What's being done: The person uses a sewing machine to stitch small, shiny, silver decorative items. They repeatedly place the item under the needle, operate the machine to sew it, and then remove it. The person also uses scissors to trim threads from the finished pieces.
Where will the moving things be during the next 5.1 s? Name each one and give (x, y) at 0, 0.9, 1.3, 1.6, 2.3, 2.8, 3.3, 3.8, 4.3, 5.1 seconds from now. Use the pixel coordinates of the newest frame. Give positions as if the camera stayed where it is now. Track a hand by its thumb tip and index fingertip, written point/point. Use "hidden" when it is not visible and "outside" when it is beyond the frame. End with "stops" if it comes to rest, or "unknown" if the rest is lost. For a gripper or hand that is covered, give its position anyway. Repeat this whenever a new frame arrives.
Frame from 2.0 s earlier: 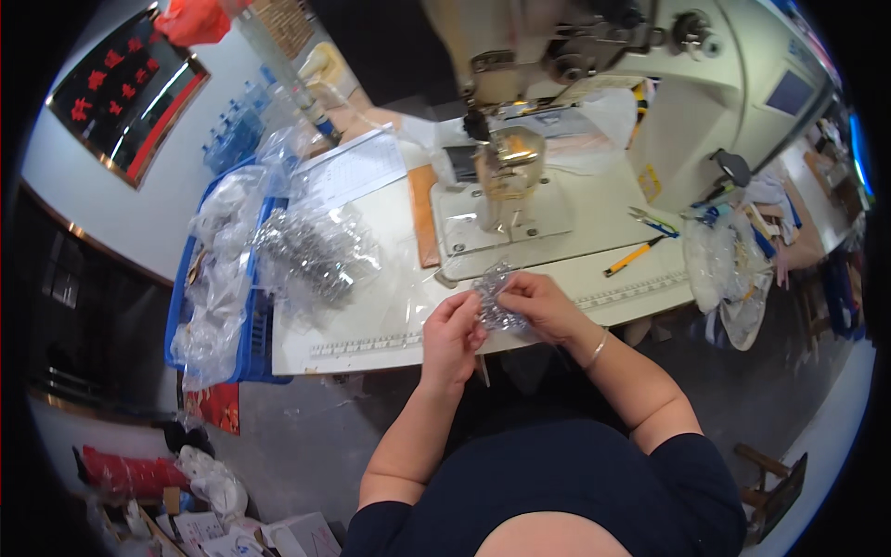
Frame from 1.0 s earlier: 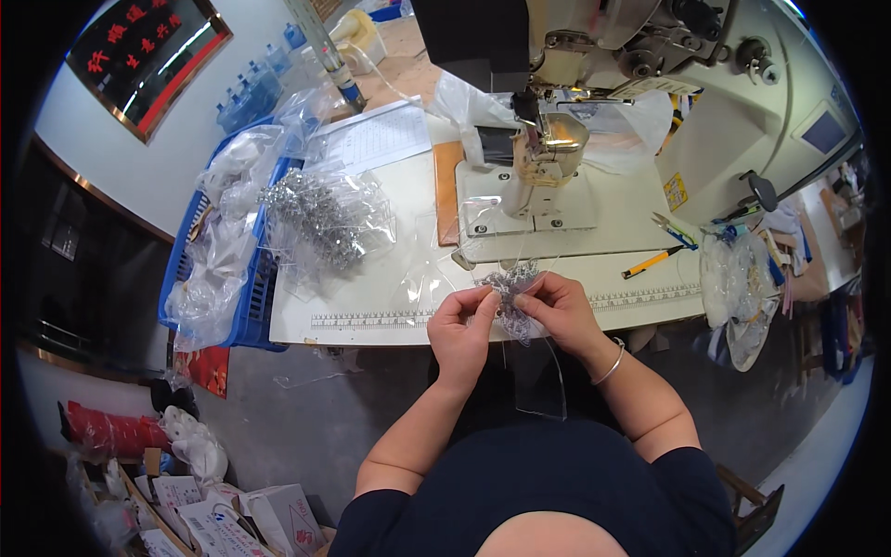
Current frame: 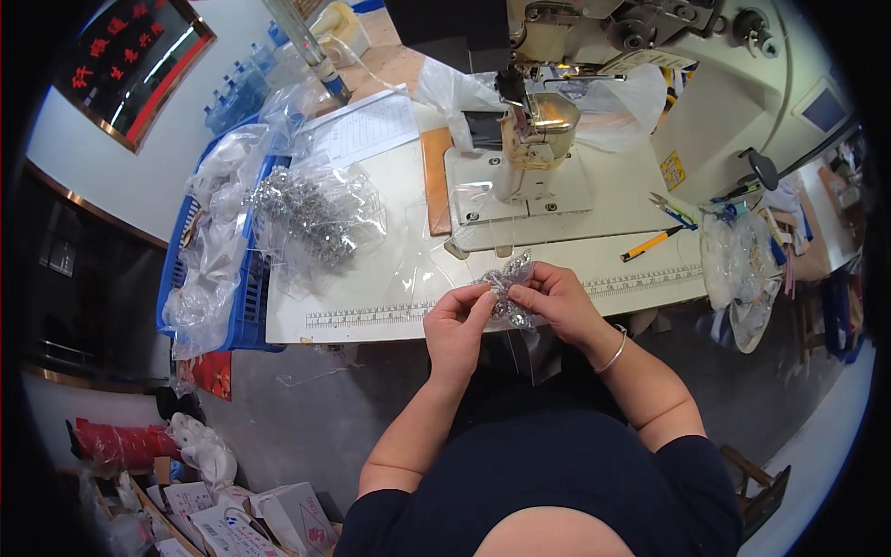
silver rhinestone ornament on clear plastic strip: (511, 291) (515, 293) (516, 292) (514, 292) (520, 284) (526, 281) (523, 281) (510, 278) (515, 282) (516, 285)
left hand: (490, 296)/(488, 287) (495, 299)/(494, 293) (498, 298)/(494, 293) (497, 296)/(492, 293) (502, 306)/(497, 305) (506, 283)/(507, 275) (502, 284)/(506, 275) (491, 286)/(493, 277) (503, 291)/(497, 279) (503, 292)/(497, 280)
right hand: (512, 290)/(508, 287) (522, 283)/(518, 285) (523, 290)/(520, 293) (523, 291)/(520, 294) (532, 279)/(532, 283) (532, 276)/(522, 271) (520, 300)/(519, 272) (530, 295)/(523, 259) (535, 301)/(527, 264) (536, 302)/(528, 265)

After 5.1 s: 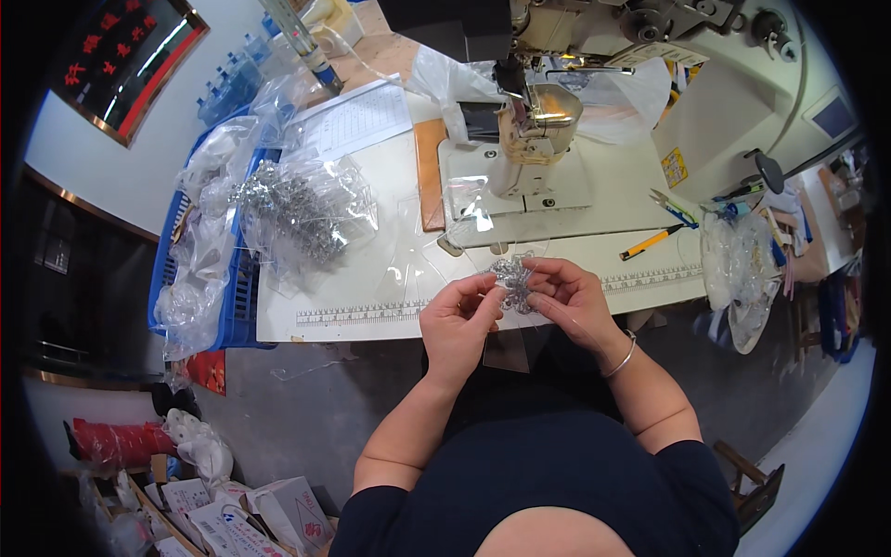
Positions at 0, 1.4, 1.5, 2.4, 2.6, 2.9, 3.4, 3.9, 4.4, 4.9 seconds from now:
left hand: (499, 291)/(493, 279) (496, 299)/(471, 276) (495, 299)/(471, 276) (495, 296)/(484, 278) (502, 301)/(497, 292) (501, 303)/(497, 299) (494, 288)/(500, 284) (505, 294)/(507, 287) (512, 288)/(509, 285) (539, 297)/(538, 262)
right hand: (533, 302)/(524, 263) (532, 304)/(520, 269) (532, 304)/(520, 269) (531, 308)/(520, 275) (532, 311)/(518, 275) (525, 304)/(520, 283) (518, 294)/(527, 296) (518, 289)/(526, 295) (640, 218)/(699, 187) (557, 280)/(564, 272)

